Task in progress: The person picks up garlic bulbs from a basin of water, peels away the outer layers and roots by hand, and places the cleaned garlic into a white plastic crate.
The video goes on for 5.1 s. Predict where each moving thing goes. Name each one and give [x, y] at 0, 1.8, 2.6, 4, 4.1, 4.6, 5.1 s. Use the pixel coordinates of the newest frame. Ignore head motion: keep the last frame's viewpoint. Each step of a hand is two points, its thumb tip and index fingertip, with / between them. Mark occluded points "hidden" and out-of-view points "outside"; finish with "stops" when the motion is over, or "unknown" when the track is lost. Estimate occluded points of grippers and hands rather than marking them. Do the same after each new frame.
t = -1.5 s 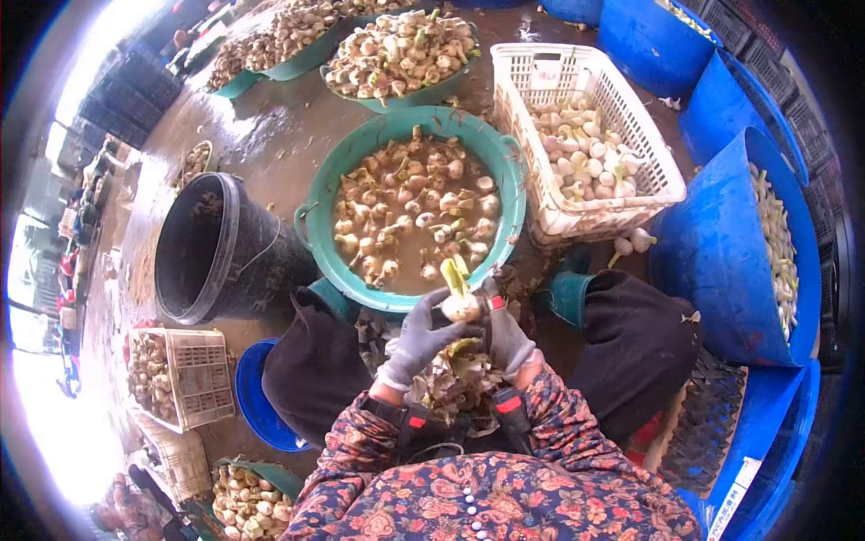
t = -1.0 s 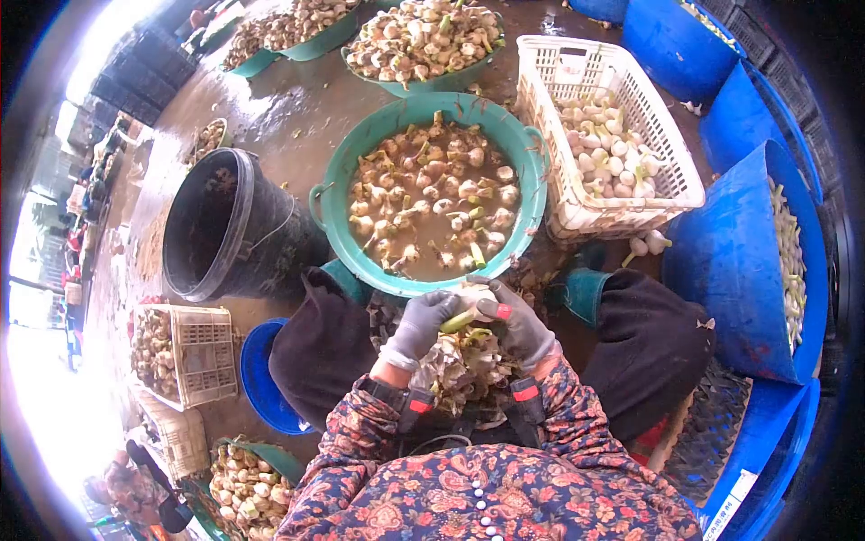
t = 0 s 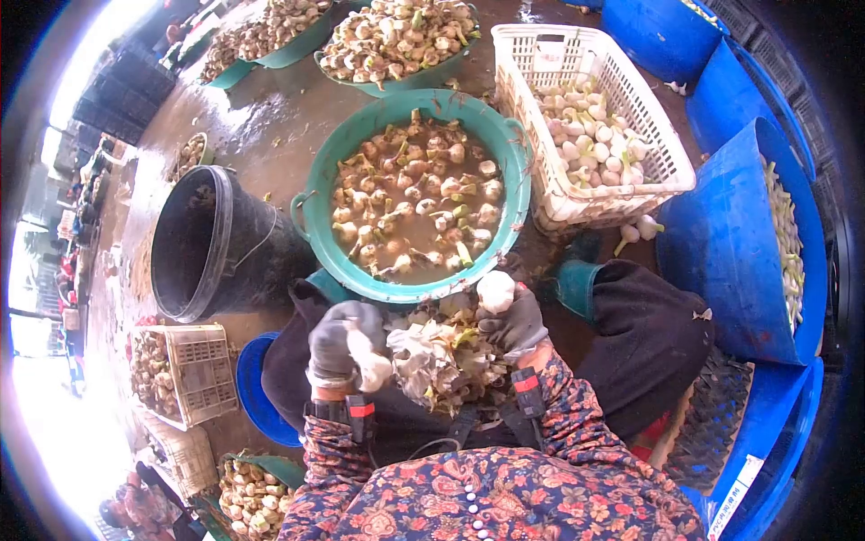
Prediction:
garlic bulb with green stem: [496, 289] [480, 312] [507, 253] hidden hidden hidden hidden
left hand: [365, 327]/[381, 333] [454, 344]/[444, 342] [452, 260]/[446, 255] [434, 298]/[447, 298] [425, 300]/[440, 296] [415, 303]/[433, 297] [451, 308]/[450, 290]
right hand: [507, 278]/[486, 281] [482, 283]/[468, 292] [555, 240]/[517, 236] [461, 305]/[447, 290] [456, 312]/[444, 289] [467, 291]/[462, 287] [460, 294]/[457, 290]

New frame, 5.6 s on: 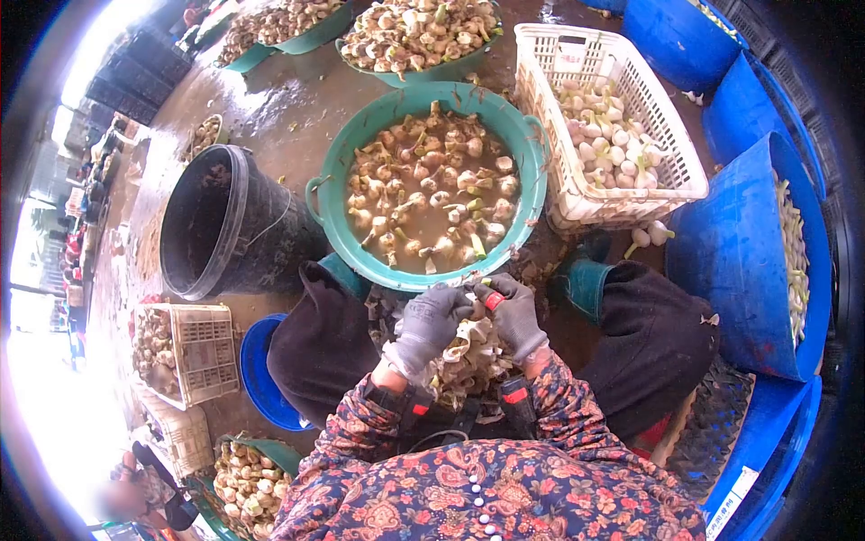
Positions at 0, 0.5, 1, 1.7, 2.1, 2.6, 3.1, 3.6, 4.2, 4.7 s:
garlic bulb with green stem: [472, 299] [488, 284] [477, 285] hidden hidden hidden hidden hidden hidden hidden
garlic bulb with green stem: hidden hidden hidden [447, 258] [470, 293] [455, 305] [479, 303] [444, 294] [497, 273] [805, 211]
garlic bulb with green stem: hidden hidden hidden hidden [431, 250] [431, 250] [431, 250] [431, 250] [431, 250] [467, 257]
left hand: [467, 313]/[462, 307] [451, 297]/[439, 285] [443, 266]/[436, 259] [457, 261]/[443, 250] [469, 272]/[468, 272] [472, 320]/[460, 291] [467, 305]/[462, 285] [426, 279]/[438, 277] [442, 286]/[429, 277] [479, 273]/[469, 252]
right hand: [476, 287]/[474, 283] [508, 266]/[497, 278] [493, 272]/[490, 284] [509, 246]/[499, 255] [481, 268]/[483, 278] [472, 289]/[472, 301] [483, 279]/[464, 288] [459, 299]/[458, 283] [525, 259]/[510, 256] [499, 243]/[501, 261]

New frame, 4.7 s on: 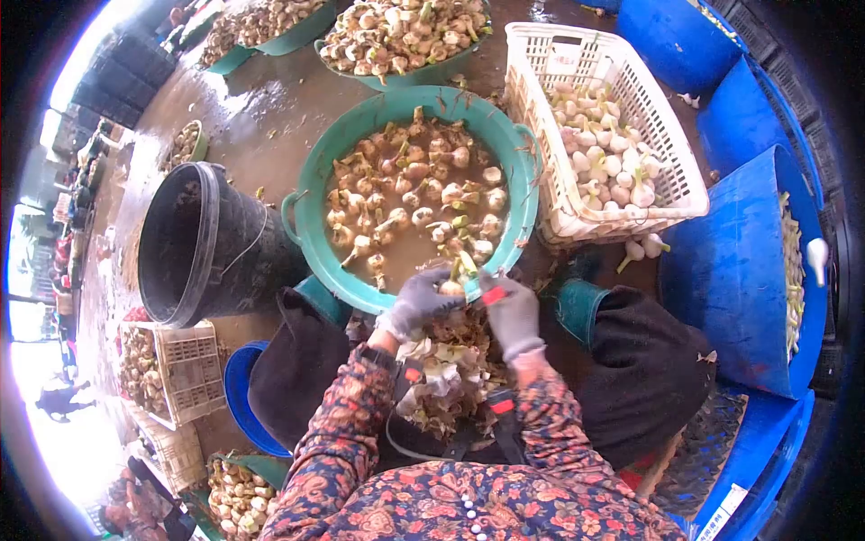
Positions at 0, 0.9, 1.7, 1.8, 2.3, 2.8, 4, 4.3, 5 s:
garlic bulb with green stem: [451, 289] [447, 356] [456, 351] [465, 347] [465, 343] [597, 179] hidden hidden hidden
garlic bulb with green stem: [377, 264] [377, 264] [377, 264] [377, 264] [377, 264] hidden [443, 337] [454, 334] [440, 336]
left hand: [465, 302]/[454, 277] [441, 352]/[438, 341] [439, 388]/[443, 382] [440, 424]/[445, 418] [471, 353]/[467, 338] [389, 287]/[398, 261] [456, 350]/[440, 319] [455, 342]/[453, 319] [417, 322]/[432, 316]
right hand: [486, 275]/[489, 290] [462, 327]/[447, 317] [479, 316]/[475, 324] [489, 313]/[479, 318] [487, 316]/[465, 321] [595, 259]/[539, 247] [462, 317]/[464, 334] [482, 310]/[447, 327] [456, 346]/[444, 322]

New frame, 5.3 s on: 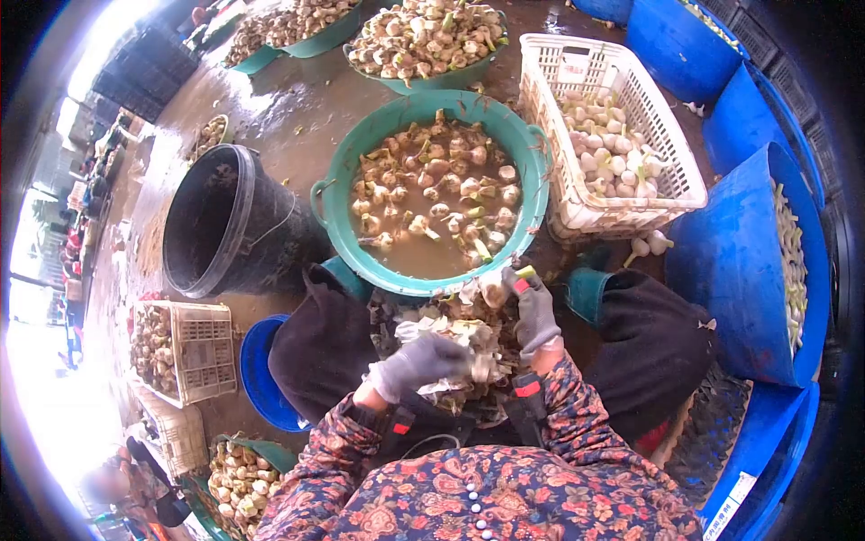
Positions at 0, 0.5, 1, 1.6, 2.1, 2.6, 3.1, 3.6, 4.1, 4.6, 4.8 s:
garlic bulb with green stem: [495, 287] [467, 300] [465, 313] [481, 295] [479, 301] [479, 314] [490, 288] [702, 94] hidden hidden hidden
garlic bulb with green stem: hidden hidden hidden hidden hidden hidden hidden hidden [485, 284] [487, 300] [484, 311]
left hand: [460, 360]/[466, 338] [478, 312]/[461, 269] [463, 302]/[474, 288] [465, 362]/[458, 344] [473, 331]/[468, 320] [472, 318]/[471, 305] [444, 363]/[431, 349] [442, 256]/[431, 231] [497, 303]/[491, 267] [491, 316]/[477, 270] [476, 318]/[476, 289]
right hand: [504, 274]/[504, 269] [482, 288]/[480, 302] [495, 283]/[478, 277] [509, 272]/[498, 265] [500, 277]/[491, 271] [490, 283]/[480, 278] [517, 270]/[504, 271] [646, 219]/[613, 210] [497, 264]/[499, 284] [510, 274]/[479, 285] [490, 283]/[474, 291]

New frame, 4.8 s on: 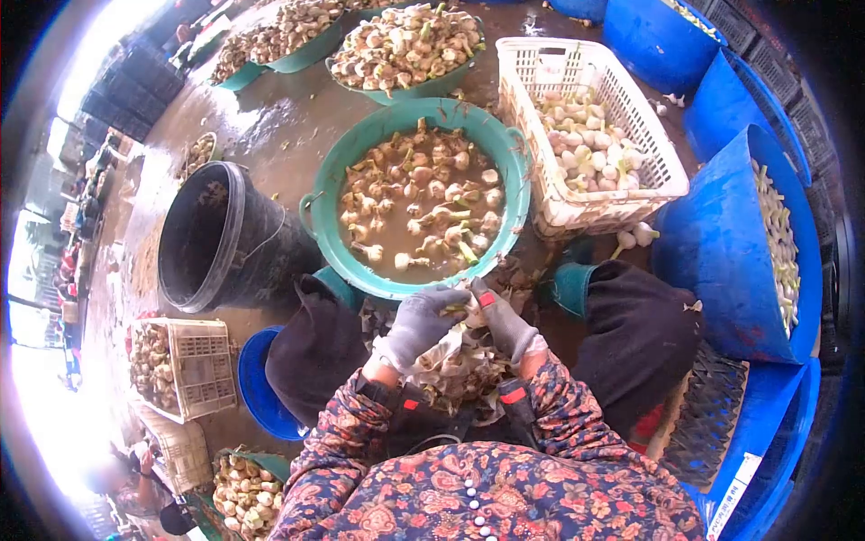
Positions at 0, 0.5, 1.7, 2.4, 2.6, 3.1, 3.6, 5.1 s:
garlic bulb with green stem: [472, 310] [453, 300] [478, 283] [793, 182] hidden hidden hidden hidden
garlic bulb with green stem: hidden hidden hidden [435, 266] [455, 271] [455, 281] [464, 296] [763, 153]
left hand: [464, 316]/[463, 288] [432, 299]/[440, 290] [446, 278]/[441, 280] [438, 274]/[434, 260] [469, 281]/[459, 264] [466, 295]/[454, 273] [449, 301]/[448, 299] [438, 257]/[424, 263]
right hand: [475, 282]/[461, 291] [455, 316]/[456, 280] [500, 277]/[476, 280] [579, 225]/[541, 233] [474, 263]/[482, 283] [485, 268]/[465, 277] [458, 297]/[463, 285] [608, 213]/[557, 208]

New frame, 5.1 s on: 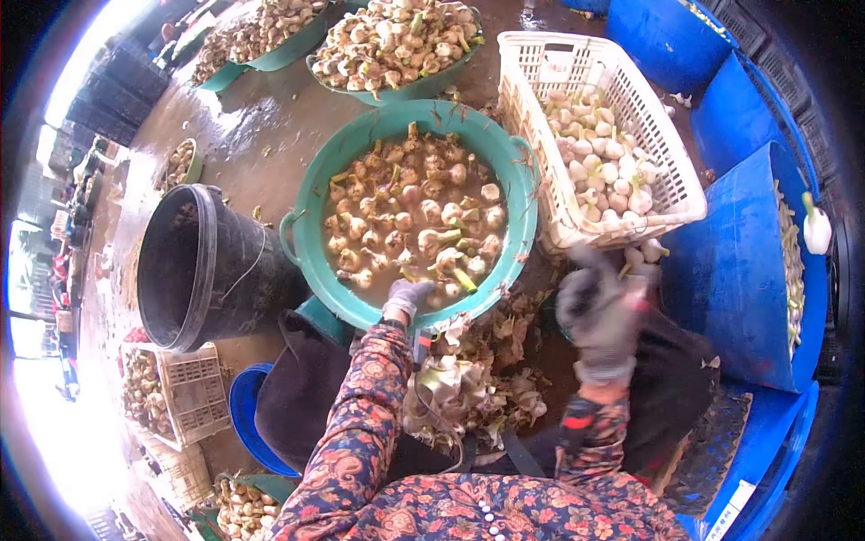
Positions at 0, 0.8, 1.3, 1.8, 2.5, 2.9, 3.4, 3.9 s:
garlic bulb with green stem: hidden [448, 344] [461, 365] [441, 368] [488, 328] [707, 257] hidden hidden
garlic bulb with green stem: hidden hidden hidden hidden hidden hidden [456, 325] [472, 339]
left hand: [433, 282]/[418, 286] [457, 369]/[440, 334] [450, 387]/[450, 358] [422, 357]/[437, 355] [381, 438]/[400, 438] [431, 305]/[414, 280] [468, 339]/[459, 308] [484, 360]/[466, 330]
right hand: [638, 272]/[578, 259] [473, 329]/[460, 323] [458, 332]/[454, 355] [450, 368]/[436, 344] [503, 313]/[482, 314] [687, 300]/[656, 271] [463, 311]/[475, 323] [486, 325]/[482, 325]

